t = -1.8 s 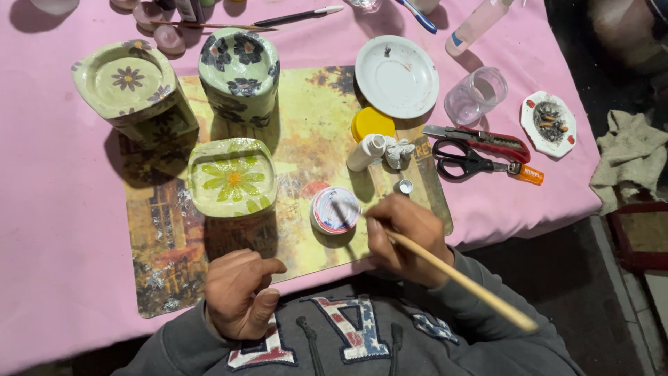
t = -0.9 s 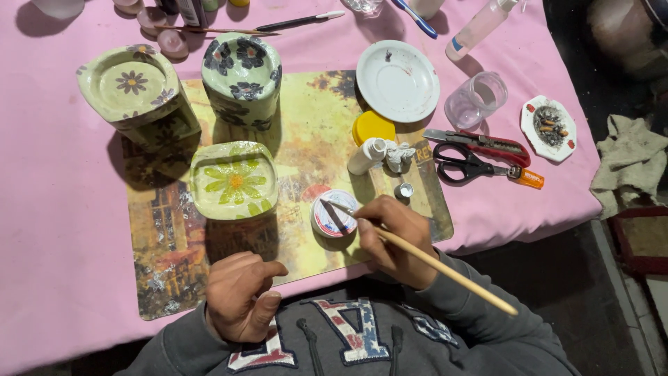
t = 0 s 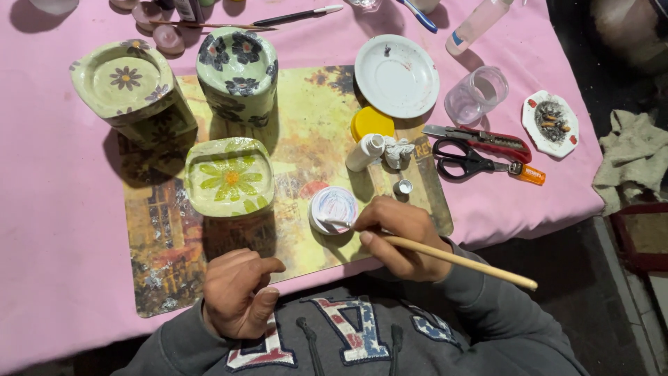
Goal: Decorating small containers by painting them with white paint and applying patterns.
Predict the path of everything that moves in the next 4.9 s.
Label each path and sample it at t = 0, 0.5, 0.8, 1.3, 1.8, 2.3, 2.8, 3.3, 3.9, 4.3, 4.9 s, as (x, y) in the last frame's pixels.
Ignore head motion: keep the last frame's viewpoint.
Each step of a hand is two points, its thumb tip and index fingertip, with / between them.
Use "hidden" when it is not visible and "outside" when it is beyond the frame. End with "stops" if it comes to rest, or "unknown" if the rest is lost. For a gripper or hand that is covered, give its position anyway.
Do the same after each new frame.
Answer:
long wooden-handled paintbrush: (425, 250) (440, 243) (453, 237) (450, 233) (441, 208) (456, 191) (450, 195) (454, 192) (452, 189) (437, 198) (430, 201)
right hand: (366, 236)/(363, 229) (376, 241)/(376, 236) (389, 241)/(390, 237) (387, 234)/(388, 232) (381, 209)/(379, 219) (395, 196)/(394, 206) (388, 203)/(392, 212) (391, 200)/(392, 209) (393, 190)/(397, 198) (375, 197)/(378, 201) (369, 193)/(369, 195)

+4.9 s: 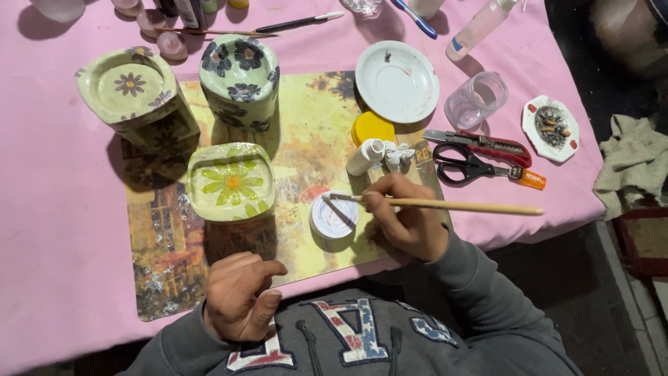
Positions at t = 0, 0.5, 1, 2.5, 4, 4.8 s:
long wooden-handled paintbrush: (431, 204) (460, 199) (440, 213) (467, 252) (498, 243) (519, 172)
right hand: (370, 196)/(371, 198) (400, 186)/(400, 196) (398, 205)/(393, 202) (406, 237)/(401, 233) (425, 212)/(416, 211) (462, 171)/(449, 182)

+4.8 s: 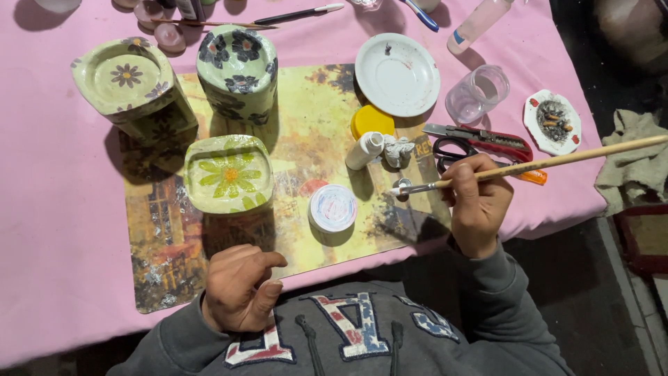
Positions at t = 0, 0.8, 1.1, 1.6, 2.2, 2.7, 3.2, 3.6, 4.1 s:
long wooden-handled paintbrush: (522, 167) (457, 177) (442, 183) (440, 190) (421, 200) (438, 189) (426, 189) (461, 186) (457, 176)
right hand: (464, 166)/(451, 177) (396, 188)/(393, 197) (385, 190)/(383, 199) (377, 194)/(377, 201) (356, 204)/(358, 205) (375, 202)/(377, 209) (369, 205)/(370, 211) (393, 201)/(390, 203) (396, 184)/(399, 187)

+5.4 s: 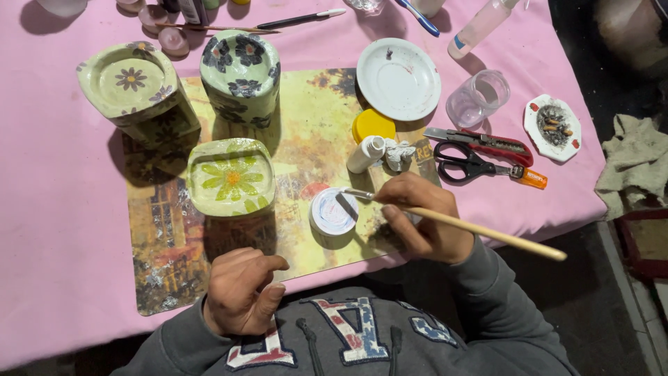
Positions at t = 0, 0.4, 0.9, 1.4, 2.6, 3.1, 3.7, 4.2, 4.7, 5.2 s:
long wooden-handled paintbrush: (447, 219) (433, 220) (442, 222) (449, 226) (465, 181) (454, 184) (452, 175) (444, 183) (410, 268) (386, 294)
right hand: (390, 208)/(384, 198) (384, 212)/(374, 201) (386, 207)/(380, 200) (391, 210)/(388, 205) (406, 181)/(401, 191) (398, 182)/(393, 191) (394, 177)/(389, 184) (385, 184)/(382, 187) (369, 223)/(372, 217) (343, 244)/(345, 238)

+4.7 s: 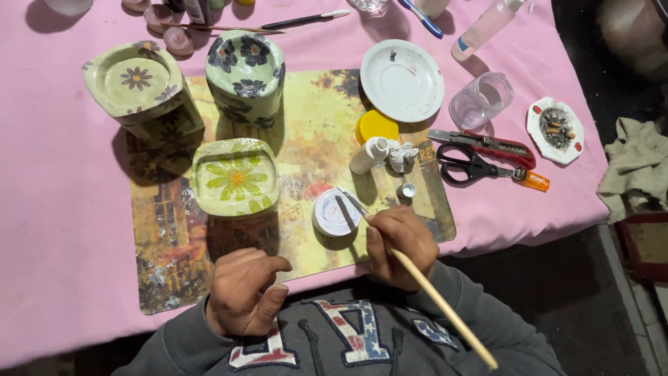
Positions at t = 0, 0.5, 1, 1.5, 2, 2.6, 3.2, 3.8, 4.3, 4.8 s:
long wooden-handled paintbrush: (412, 269) (387, 295) (401, 282) (425, 197) (421, 191) (444, 208) (473, 184) (461, 191) (463, 184) (522, 203)
right hand: (371, 225)/(374, 218) (345, 245)/(347, 239) (359, 240)/(360, 232) (381, 197)/(377, 205) (373, 193)/(370, 199) (392, 203)/(388, 214) (422, 185)/(414, 199) (407, 191)/(403, 202) (407, 183)/(404, 196) (491, 175)/(483, 166)

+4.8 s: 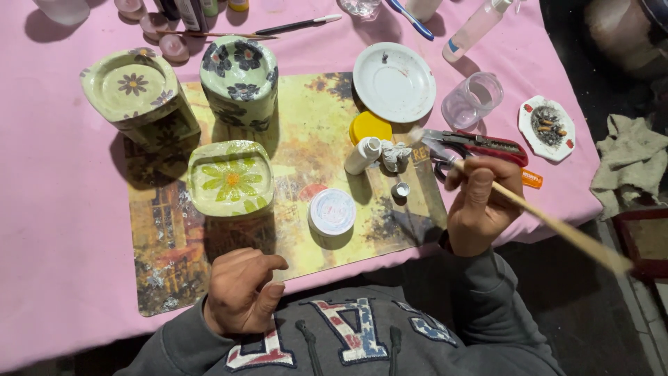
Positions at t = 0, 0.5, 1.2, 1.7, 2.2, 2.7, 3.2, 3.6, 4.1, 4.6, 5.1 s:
long wooden-handled paintbrush: (516, 200) (430, 193) (427, 145) (402, 124) (383, 137) (377, 139) (384, 151) (450, 204) (469, 255) (461, 260) (456, 271)
small white paint bottle: (362, 156) (362, 156) (362, 156) (362, 156) (362, 156) (362, 156) (354, 154) (370, 227) (360, 259) (367, 269) (375, 275)
small dark bottle cap: (400, 191) (400, 191) (403, 137) hidden hidden hidden hidden hidden (404, 246) (415, 260) (418, 268)
left hand: (286, 282)/(282, 265) (283, 278)/(281, 261) (281, 261)/(282, 250) (280, 253)/(282, 247) (279, 252)/(280, 245) (279, 253)/(281, 246) (276, 257)/(278, 248) (343, 271)/(335, 215) (356, 265)/(368, 263) (367, 276)/(376, 279) (371, 278)/(375, 288)
right hand: (485, 172)/(477, 164) (395, 211)/(414, 171) (395, 161)/(408, 126) (389, 149)/(369, 131) (380, 149)/(364, 143) (383, 153)/(363, 145) (377, 158)/(358, 139) (418, 245)/(400, 211) (441, 294)/(420, 239) (429, 301)/(420, 233) (419, 287)/(418, 255)

